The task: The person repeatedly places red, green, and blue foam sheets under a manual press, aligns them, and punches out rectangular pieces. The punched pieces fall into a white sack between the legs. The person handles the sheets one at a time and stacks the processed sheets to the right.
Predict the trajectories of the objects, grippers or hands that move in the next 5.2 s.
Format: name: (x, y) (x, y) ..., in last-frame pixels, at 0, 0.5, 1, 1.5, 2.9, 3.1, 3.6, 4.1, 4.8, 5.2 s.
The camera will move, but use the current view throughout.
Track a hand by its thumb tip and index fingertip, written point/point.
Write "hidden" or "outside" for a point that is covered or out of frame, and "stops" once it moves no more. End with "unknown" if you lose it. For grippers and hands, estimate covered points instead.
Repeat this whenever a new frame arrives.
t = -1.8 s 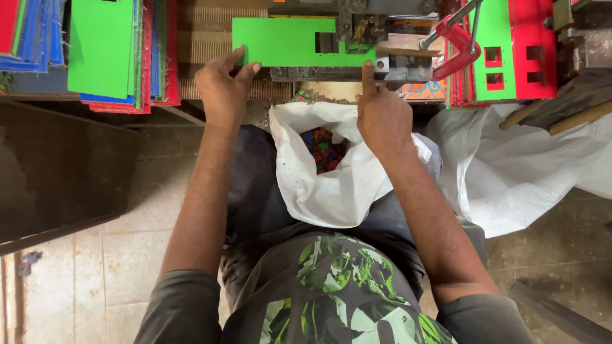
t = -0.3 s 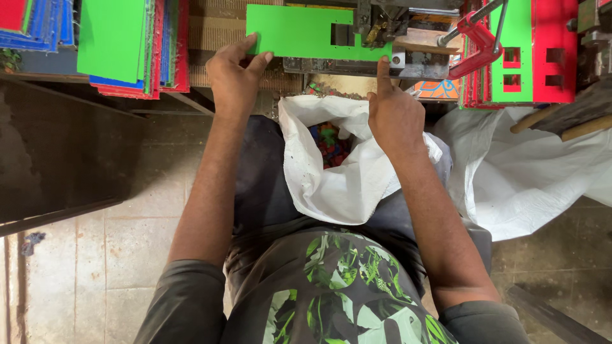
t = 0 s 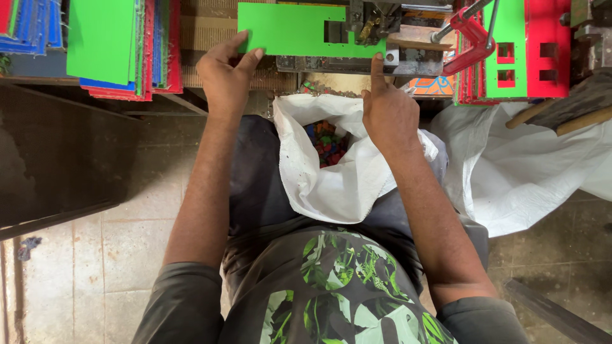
green foam sheet: (312, 32) (316, 33) (288, 64) (467, 134) hidden hidden hidden hidden hidden hidden
green-topped bunch of foam sheets: (101, 34) (101, 34) (101, 34) (101, 34) (118, 24) (118, 20) (125, 23) (122, 14) (115, 31) (109, 30)
left hand: (259, 49)/(245, 31) (251, 35)/(261, 40) (225, 67)/(235, 68) (334, 130)/(341, 108) (165, 36)/(83, 19) (164, 36)/(80, 16) (158, 45)/(96, 25) (161, 51)/(91, 24) (148, 77)/(89, 58) (156, 65)/(86, 43)
right hand: (365, 96)/(382, 54) (365, 93)/(382, 55) (356, 120)/(371, 83) (438, 183)/(469, 150) (529, 121)/(526, 120) (532, 123)/(523, 125) (528, 110)/(524, 107) (523, 117)/(516, 115) (514, 112)/(530, 95) (512, 119)/(524, 100)

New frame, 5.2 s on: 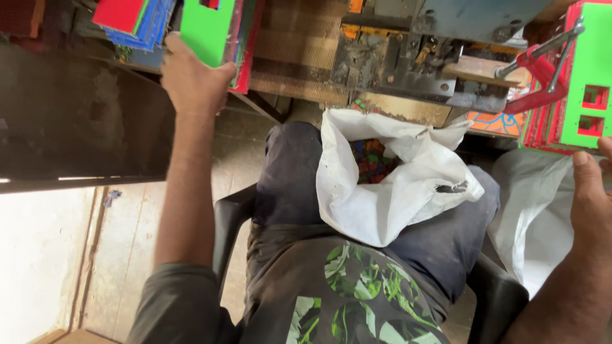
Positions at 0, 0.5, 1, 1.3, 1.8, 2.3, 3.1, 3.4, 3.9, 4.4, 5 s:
green-topped bunch of foam sheets: (207, 27) (267, 29) (255, 30) (224, 29) stops
red foam sheet: hidden (203, 41) (203, 41) (203, 41) (197, 35) (294, 52) (327, 40) (330, 40) (325, 44) (324, 38) (359, 40)
left hand: (229, 60)/(178, 35) (280, 63)/(247, 49) (284, 52)/(235, 22) (290, 56)/(242, 27) (219, 74)/(175, 49) (257, 99)/(241, 52) (284, 67)/(290, 17) (286, 67)/(293, 17) (289, 66)/(263, 29) (286, 60)/(260, 27) (321, 63)/(294, 29)
right hand: (580, 160)/(599, 141) (571, 165)/(590, 147) (561, 168)/(576, 156) (553, 162)/(565, 147) (512, 156)/(529, 140) (422, 157)/(431, 132) (372, 110)/(384, 71) (372, 114)/(388, 71) (369, 112)/(388, 70) (369, 112)/(390, 70) (400, 115)/(427, 72)

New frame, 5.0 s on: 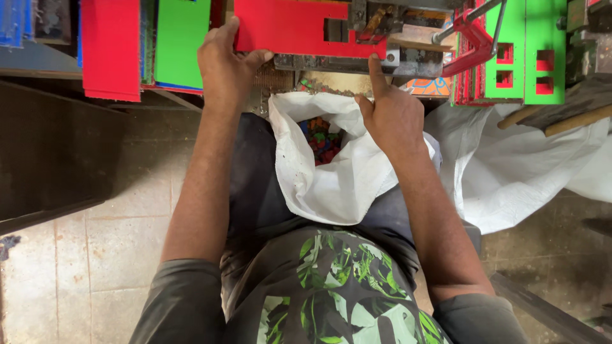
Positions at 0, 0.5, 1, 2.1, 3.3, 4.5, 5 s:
red foam sheet: (310, 28) (310, 29) (310, 28) (309, 31) (345, 125) (511, 53) (511, 53)
red foam sheet: (111, 42) (111, 42) (111, 42) (111, 42) (111, 42) (244, 76) (277, 33)
left hand: (270, 55)/(235, 19) (270, 54)/(233, 18) (272, 54)/(234, 19) (270, 54)/(233, 20) (292, 112)/(291, 92) (202, 145)/(169, 98) (223, 66)/(222, 7)
right hand: (358, 100)/(378, 56) (356, 101)/(377, 56) (356, 101)/(378, 56) (355, 100)/(374, 56) (377, 186)/(384, 141) (361, 128)/(371, 96) (334, 99)/(338, 63)

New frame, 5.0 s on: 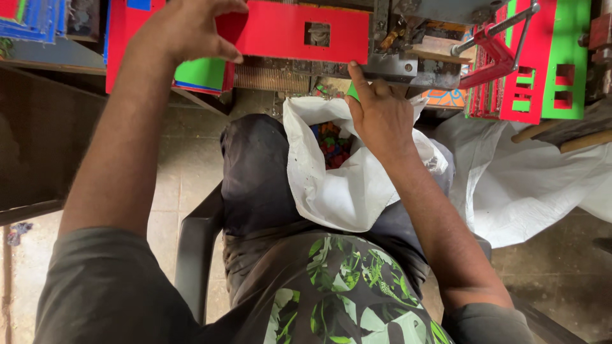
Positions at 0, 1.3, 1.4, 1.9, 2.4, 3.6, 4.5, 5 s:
red foam sheet: (295, 33) (330, 36) (330, 33) (326, 36) (329, 34) (327, 34) (370, 141) (501, 149)
red foam sheet: (124, 38) (124, 38) (124, 38) (124, 38) (124, 38) (124, 38) (124, 38) (135, 31)
left hand: (239, 63)/(242, 5) (280, 60)/(261, 21) (279, 60)/(261, 21) (278, 61)/(258, 24) (279, 60)/(258, 21) (266, 32)/(257, 7) (214, 86)/(195, 72) (134, 107)/(97, 108)
right hand: (347, 101)/(353, 65) (370, 110)/(391, 64) (371, 110)/(393, 64) (369, 111)/(390, 63) (371, 111)/(393, 64) (369, 110)/(390, 65) (394, 189)/(410, 143) (501, 180)/(521, 153)

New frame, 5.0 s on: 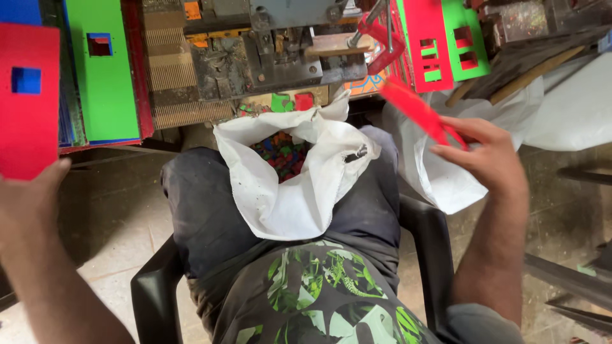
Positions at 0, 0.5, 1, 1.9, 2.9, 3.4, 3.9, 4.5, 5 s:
red foam sheet: (423, 115) (472, 34) (462, 43) stops
red foam sheet: (27, 103) (134, 118) (178, 77) (198, 64) (229, 57) (226, 57) stops
left hand: (62, 176)/(24, 188) (126, 193)/(74, 160) (147, 122)/(130, 70) (166, 97)/(139, 63) (189, 93)/(163, 57) (187, 93)/(160, 57) (188, 93)/(162, 58) (188, 92)/(161, 58) (165, 72)/(157, 55)
right hand: (435, 143)/(446, 112) (460, 53)/(483, 47) (303, 123)/(304, 92) (281, 115)/(279, 73) (298, 112)/(303, 63) stops

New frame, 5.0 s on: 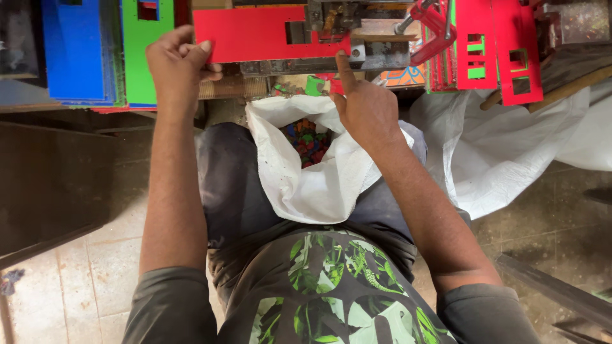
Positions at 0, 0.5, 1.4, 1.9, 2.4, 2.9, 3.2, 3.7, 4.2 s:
red foam sheet: (516, 46) (516, 46) (516, 46) (516, 46) (516, 46) (516, 46) (516, 46) (516, 46) (515, 34)
red foam sheet: (272, 34) (265, 133) (483, 35) (474, 29) stops
blue foam sheet: (75, 40) (75, 40) (75, 85) (222, 77) (232, 38) (241, 35) (268, 36) (265, 34) (256, 35)
left hand: (210, 43)/(204, 26) (198, 125)/(200, 109) (76, 154)/(40, 143) (170, 135)/(132, 88) (170, 69)/(146, 21) (194, 64)/(167, 29) (221, 64)/(197, 35) (223, 65)/(201, 34) (219, 67)/(195, 36)
right hand: (333, 97)/(344, 49) (301, 177)/(292, 127) (456, 45)/(487, 34) (322, 108)/(324, 76) (309, 89)/(310, 53) (310, 90)/(317, 49) (329, 91)/(342, 48) (456, 88)/(469, 72) (493, 94)/(512, 67)

